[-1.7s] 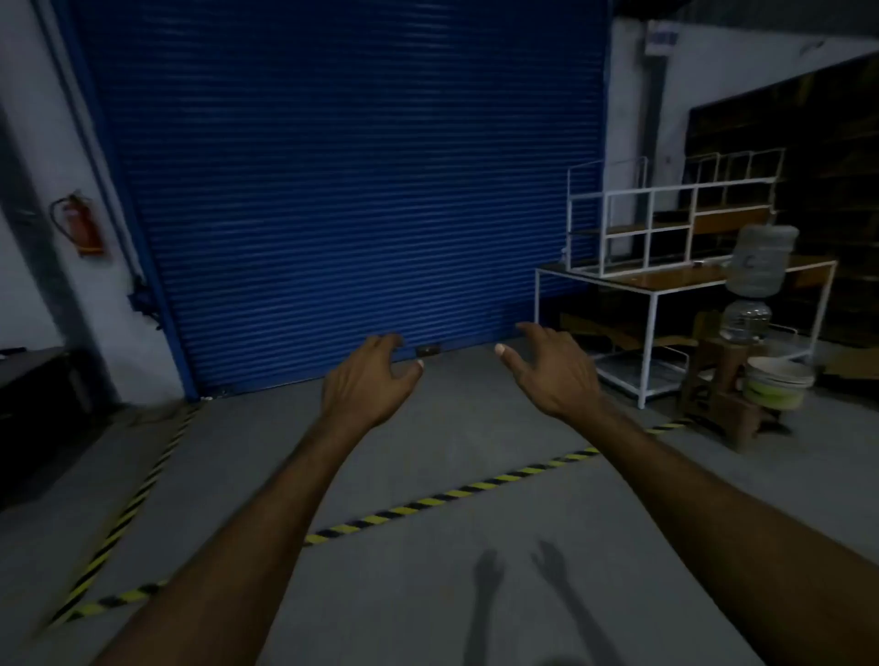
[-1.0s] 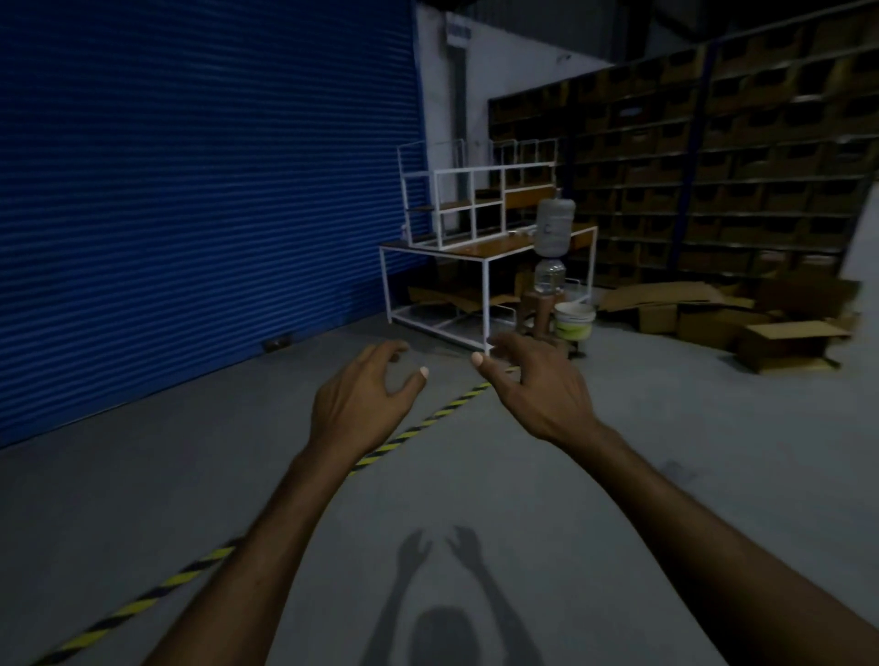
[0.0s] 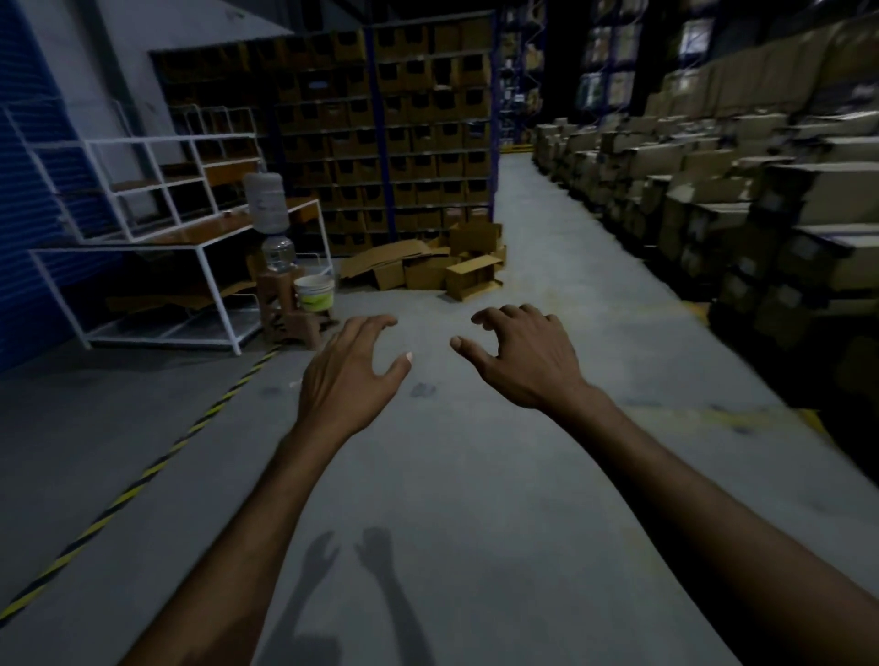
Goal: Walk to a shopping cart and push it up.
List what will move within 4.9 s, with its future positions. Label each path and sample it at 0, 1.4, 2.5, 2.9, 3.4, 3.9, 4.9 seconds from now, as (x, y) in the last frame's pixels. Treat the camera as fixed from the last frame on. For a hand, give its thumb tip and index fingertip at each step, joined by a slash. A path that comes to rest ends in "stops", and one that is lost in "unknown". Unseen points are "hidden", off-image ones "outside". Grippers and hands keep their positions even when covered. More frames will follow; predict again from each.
left hand: (411, 349)/(397, 315) outside outside unknown
right hand: (459, 334)/(481, 319) outside unknown

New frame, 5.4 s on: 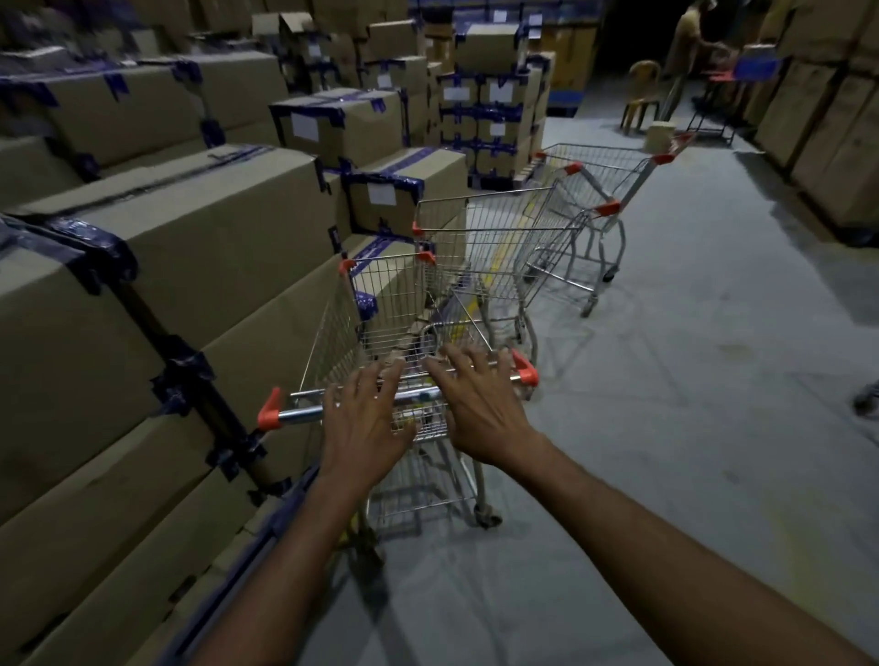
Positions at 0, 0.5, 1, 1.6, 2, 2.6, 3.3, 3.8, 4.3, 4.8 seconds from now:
metal shopping cart with red corners: (401, 360) (409, 362) (407, 369) (428, 391) (443, 417) (473, 471) (475, 577) outside outside outside
left hand: (414, 421)/(395, 359) (387, 410)/(384, 383) (405, 427)/(404, 407) (458, 486)/(438, 477) (509, 588)/(472, 574) outside outside unknown
right hand: (451, 417)/(430, 356) (432, 419)/(420, 376) (444, 416)/(454, 405) (510, 492)/(506, 460) (563, 563)/(573, 543) outside outside outside unknown

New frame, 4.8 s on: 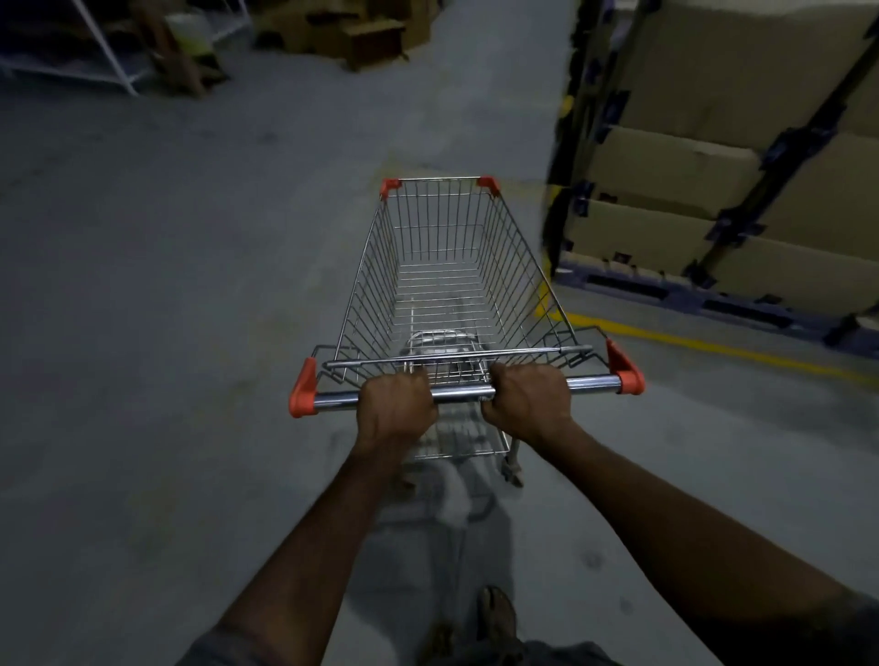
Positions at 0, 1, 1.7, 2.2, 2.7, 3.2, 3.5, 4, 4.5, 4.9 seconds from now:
metal shopping cart with red corners: (446, 302) (262, 233) (155, 178) (94, 144) (26, 122) outside outside outside outside outside
left hand: (420, 394)/(411, 381) (288, 323)/(280, 326) (198, 253)/(189, 262) (143, 209)/(135, 218) (79, 188)/(69, 199) (9, 173)/(7, 183) outside outside outside outside
right hand: (485, 393)/(499, 382) (336, 300)/(352, 295) (222, 234)/(242, 230) (172, 188)/(181, 186) (99, 165)/(109, 165) (38, 146)/(50, 148) (2, 138)/(12, 138) outside outside outside

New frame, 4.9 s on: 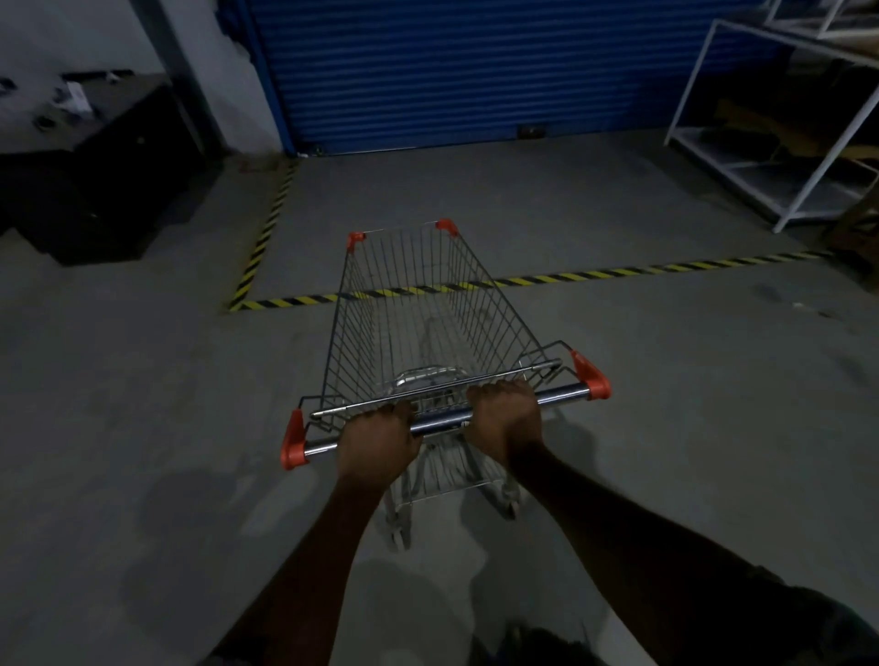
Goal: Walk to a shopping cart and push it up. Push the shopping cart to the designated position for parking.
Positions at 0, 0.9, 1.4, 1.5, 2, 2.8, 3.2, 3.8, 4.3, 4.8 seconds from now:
metal shopping cart with red corners: (423, 341) (362, 205) (317, 163) (316, 159) (308, 128) (300, 98) stops
left hand: (410, 449)/(396, 436) (360, 248)/(349, 242) (302, 206)/(296, 204) (295, 196)/(291, 199) (293, 158)/(288, 160) (288, 130)/(279, 120) (283, 118)/(276, 108) (291, 106)/(291, 91) (337, 111)/(343, 98) (392, 120)/(402, 108)
right hand: (477, 437)/(482, 418) (384, 232)/(394, 233) (330, 187)/(342, 187) (328, 182)/(341, 181) (319, 145)/(328, 144) (309, 110)/(315, 109) (298, 107)/(303, 96) (311, 101)/(314, 88) (347, 103)/(354, 95) (401, 122)/(412, 117)

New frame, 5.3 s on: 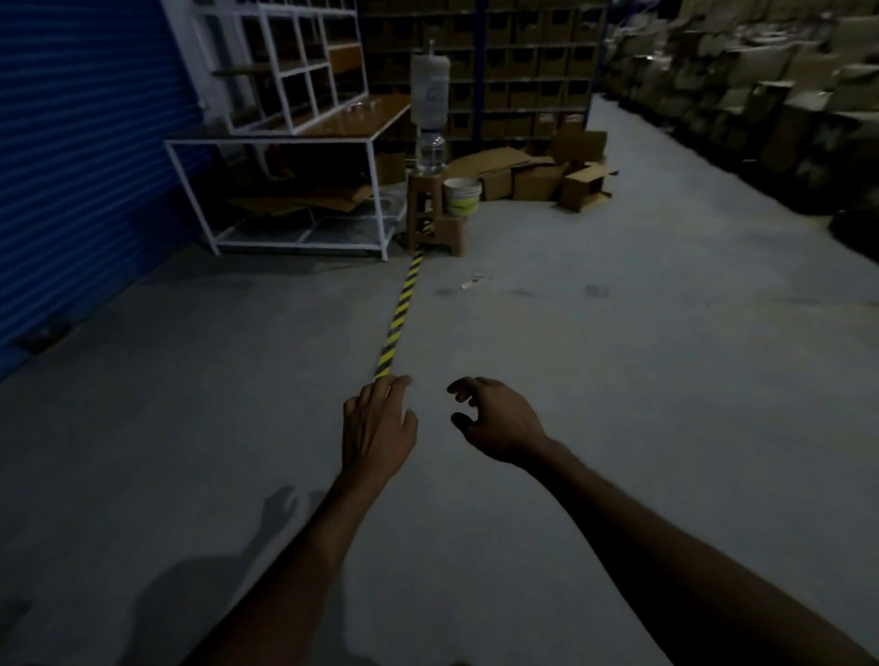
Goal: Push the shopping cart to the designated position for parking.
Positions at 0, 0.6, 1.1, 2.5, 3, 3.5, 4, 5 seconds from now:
left hand: (409, 416)/(407, 384) (499, 363)/(500, 336) (580, 369)/(590, 339) outside outside outside outside outside
right hand: (456, 411)/(454, 385) (535, 365)/(542, 342) (623, 380)/(635, 359) outside outside outside outside outside

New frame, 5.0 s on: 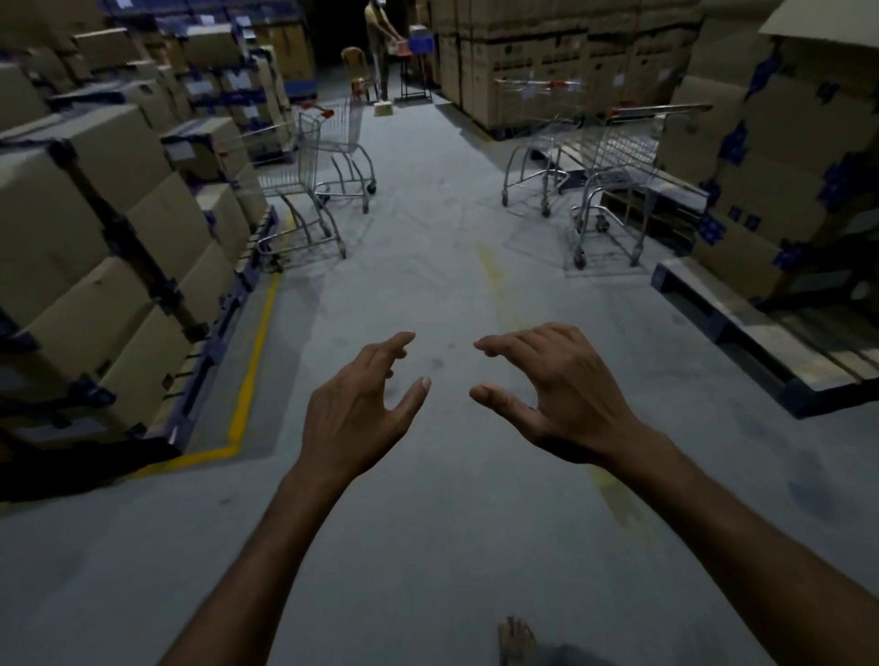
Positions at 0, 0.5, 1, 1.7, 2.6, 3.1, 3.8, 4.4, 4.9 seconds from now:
left hand: (430, 369)/(415, 321) (413, 206)/(399, 186) (367, 161)/(362, 143) (363, 111)/(356, 98) (316, 101)/(308, 87) (329, 87)/(322, 80) (331, 90)/(321, 87) (325, 109)/(314, 107) (327, 112)/(322, 111)
right hand: (479, 373)/(484, 337) (434, 225)/(435, 220) (390, 149)/(395, 141) (380, 111)/(382, 101) (331, 99)/(328, 86) (336, 85)/(336, 78) (337, 94)/(326, 85) (326, 110)/(312, 106) (328, 110)/(318, 110)

